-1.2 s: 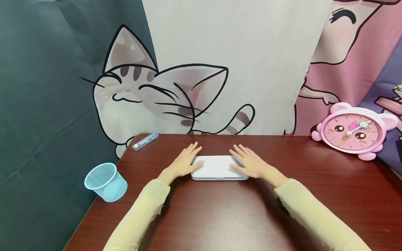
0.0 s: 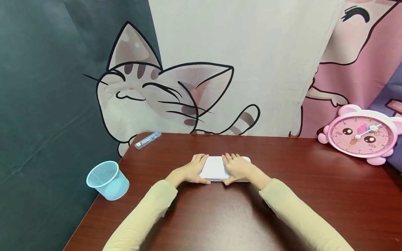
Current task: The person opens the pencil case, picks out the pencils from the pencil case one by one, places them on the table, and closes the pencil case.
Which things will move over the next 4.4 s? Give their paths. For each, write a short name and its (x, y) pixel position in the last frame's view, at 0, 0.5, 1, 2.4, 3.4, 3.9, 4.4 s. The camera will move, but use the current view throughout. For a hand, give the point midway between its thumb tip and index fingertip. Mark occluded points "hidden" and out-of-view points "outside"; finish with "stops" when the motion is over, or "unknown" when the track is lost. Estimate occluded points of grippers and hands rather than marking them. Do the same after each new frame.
left hand: (209, 169) (209, 169) (209, 168) (200, 167) (199, 162) (203, 164) (203, 165)
right hand: (223, 170) (223, 172) (225, 175) (239, 172) (249, 139) (250, 147) (235, 165)

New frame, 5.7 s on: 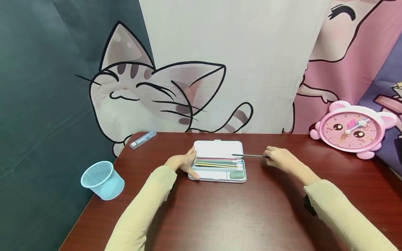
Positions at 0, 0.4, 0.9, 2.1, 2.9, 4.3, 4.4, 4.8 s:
black pencil: (254, 155) (267, 153) (270, 154) stops
green pencil: hidden hidden hidden hidden (217, 160) (271, 156) stops
right hand: (267, 159) (281, 157) (284, 157) (230, 164) (233, 162) (285, 160) stops

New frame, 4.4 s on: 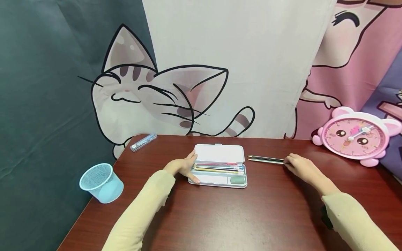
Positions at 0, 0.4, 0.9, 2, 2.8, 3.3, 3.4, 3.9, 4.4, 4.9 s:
light green pencil: hidden hidden hidden hidden (218, 167) (253, 165) (261, 165) (275, 168) stops
right hand: (286, 166) (287, 165) (262, 160) (230, 170) (234, 170) (267, 168) (275, 168) (291, 172) (290, 172) (279, 169)

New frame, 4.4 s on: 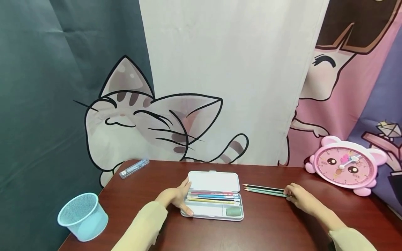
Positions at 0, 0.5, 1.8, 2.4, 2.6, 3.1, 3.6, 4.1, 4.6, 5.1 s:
dark blue pencil: hidden hidden (212, 197) (212, 196) (215, 194) (245, 194) (267, 194) (271, 194) stops
right hand: (287, 198) (276, 195) (228, 203) (228, 202) (232, 200) (259, 198) (284, 198) (289, 198) (289, 197) (257, 191)

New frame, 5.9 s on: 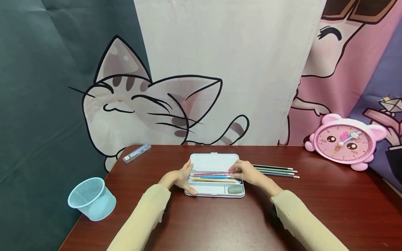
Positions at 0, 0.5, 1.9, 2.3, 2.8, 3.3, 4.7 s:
pink pencil: (215, 174) (215, 174) (230, 167) (248, 164) (264, 171) (272, 175) (272, 175)
right hand: (230, 175) (231, 175) (250, 169) (267, 169) (284, 176) (293, 179) (230, 183)

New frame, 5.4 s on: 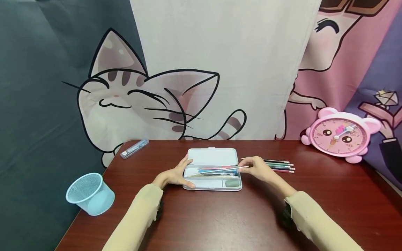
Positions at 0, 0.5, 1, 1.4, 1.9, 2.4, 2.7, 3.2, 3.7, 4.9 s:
pale teal pencil: (226, 169) (250, 168) (267, 169) (271, 171) stops
yellow pencil: (214, 175) (214, 175) (214, 175) (214, 175) (214, 175) (214, 175) (214, 175) (213, 175) (218, 173) (270, 173)
right hand: (238, 171) (264, 170) (288, 173) (288, 175) (288, 173) (261, 166) (233, 174) (225, 179) (231, 176) (285, 177)

